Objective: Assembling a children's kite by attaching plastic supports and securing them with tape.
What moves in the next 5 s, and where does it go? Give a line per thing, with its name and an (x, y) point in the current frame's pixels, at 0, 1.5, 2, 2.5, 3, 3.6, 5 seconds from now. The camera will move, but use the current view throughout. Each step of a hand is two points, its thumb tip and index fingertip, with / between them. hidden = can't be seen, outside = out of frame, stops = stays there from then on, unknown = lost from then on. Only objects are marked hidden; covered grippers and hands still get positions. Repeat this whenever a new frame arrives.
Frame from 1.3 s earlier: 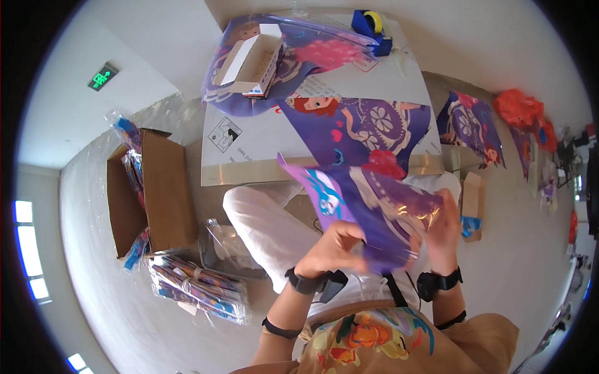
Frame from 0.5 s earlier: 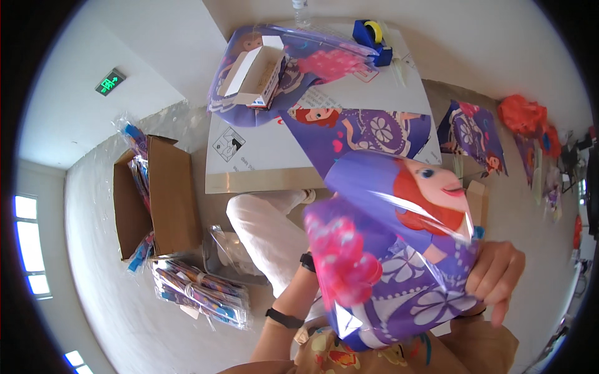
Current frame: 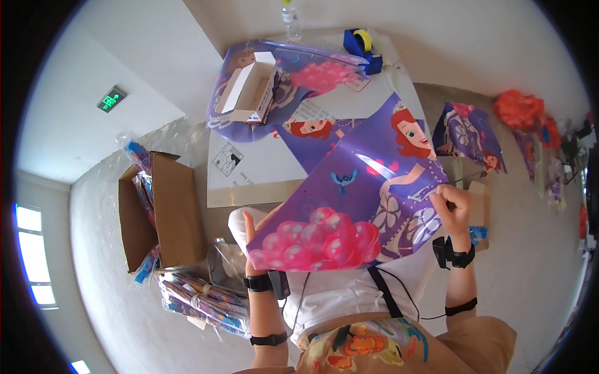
purple princess kite sheet: (360, 201) (368, 196) (369, 193) (370, 190) (370, 193) (378, 194) (372, 156)
left hand: (243, 211)/(287, 205) (332, 230)/(344, 220) (344, 226)/(347, 217) (352, 226)/(352, 218) (356, 230)/(351, 223) (250, 210)/(255, 205) (279, 267)/(274, 264)
right hand: (431, 195)/(445, 206) (371, 217)/(357, 192) (358, 238)/(352, 204) (359, 231)/(359, 213) (361, 236)/(360, 217) (492, 160)/(486, 165) (402, 59)/(405, 57)

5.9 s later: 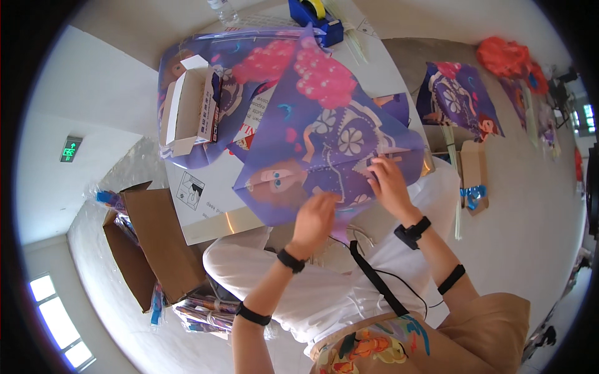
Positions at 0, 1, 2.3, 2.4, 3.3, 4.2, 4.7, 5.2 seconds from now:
purple princess kite sheet: (323, 150) (328, 141) (321, 144) (325, 144) (327, 135) (323, 140) stops
left hand: (333, 213)/(337, 196) (283, 191)/(273, 168) (251, 194)/(237, 179) (254, 194)/(240, 178) (307, 168)/(290, 150) (253, 169)/(238, 154) (234, 170)/(231, 159) (241, 257)/(237, 256)
right hand: (372, 178)/(370, 169) (378, 163)/(384, 145) (407, 154)/(415, 140) (409, 153)/(418, 138) (306, 146)/(312, 121) (405, 119)/(414, 105) (419, 109)/(431, 96) (459, 160)/(460, 141)

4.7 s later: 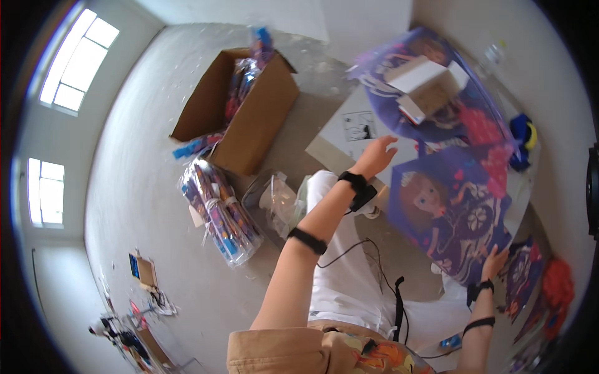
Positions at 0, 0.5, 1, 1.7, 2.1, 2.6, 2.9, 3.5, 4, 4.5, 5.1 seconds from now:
thin white plastic rod: hidden hidden (293, 181) (279, 178) (257, 172) (446, 249) (449, 271) (454, 265) (452, 264) (429, 269) (430, 275)
left hand: (391, 151)/(394, 142) (292, 198)/(289, 194) (297, 188)/(299, 188) (289, 180)/(288, 180) (193, 179)/(196, 174) (417, 85)/(416, 82) (389, 96)/(385, 92) (394, 91)/(385, 89) (395, 78)/(396, 78) (396, 82)/(394, 76) (417, 102)/(419, 101)
right hand: (497, 245)/(508, 246) (491, 296)/(501, 287) (486, 294)/(495, 284) (467, 302)/(476, 291) (434, 276)/(453, 262) (446, 290)/(451, 280) (440, 311)/(442, 306) (445, 305)/(446, 300) (442, 309)/(447, 301) (424, 317)/(429, 307) (423, 323)/(429, 313)

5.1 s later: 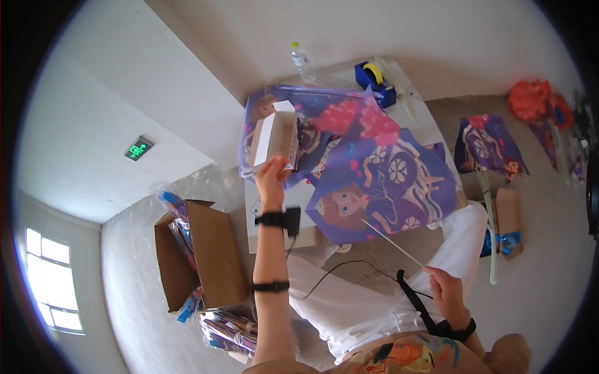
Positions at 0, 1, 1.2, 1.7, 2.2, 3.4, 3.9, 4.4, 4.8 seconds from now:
thin white plastic rod: (397, 246) (383, 267) (385, 272) (377, 288) (376, 210) (375, 199) (375, 198) (383, 196) (391, 195)
left hand: (278, 158)/(280, 154) (340, 251)/(345, 247) (340, 263)/(344, 258) (382, 290)/(384, 283) (353, 239)/(350, 229) (330, 226)/(321, 208) stops
right hand: (433, 279)/(428, 269) (438, 283)/(430, 268) (434, 282)/(429, 268) (398, 291)/(400, 288) (389, 210)/(389, 209) (367, 202)/(366, 198) (371, 199)/(371, 198) (391, 198)/(387, 192) (405, 198)/(403, 193)

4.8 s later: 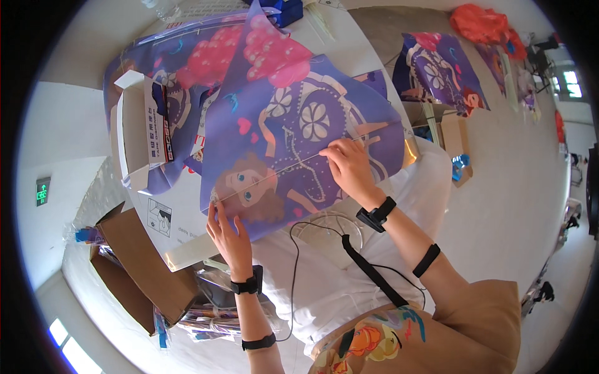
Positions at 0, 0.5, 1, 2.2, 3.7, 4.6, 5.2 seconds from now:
right hand: (331, 157)/(326, 154) (333, 152)/(330, 152) (335, 152)/(332, 149) (310, 175)/(302, 165) unknown

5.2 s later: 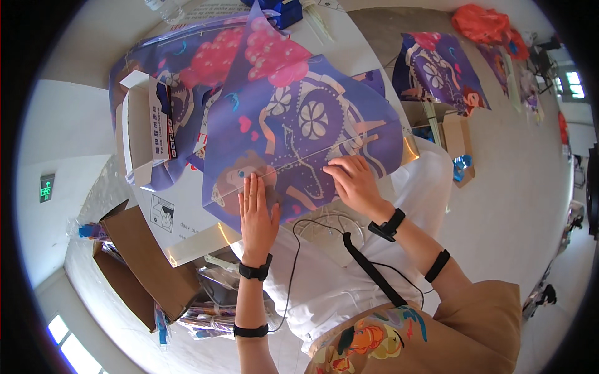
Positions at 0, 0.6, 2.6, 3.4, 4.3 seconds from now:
left hand: (274, 204)/(260, 178) (274, 208)/(262, 181) (276, 207)/(263, 179) (271, 195)/(258, 166) (239, 211)/(214, 183)
right hand: (339, 179)/(329, 169) (340, 168)/(333, 153) (341, 166)/(334, 153) (308, 166)/(301, 157) (384, 138)/(380, 123)

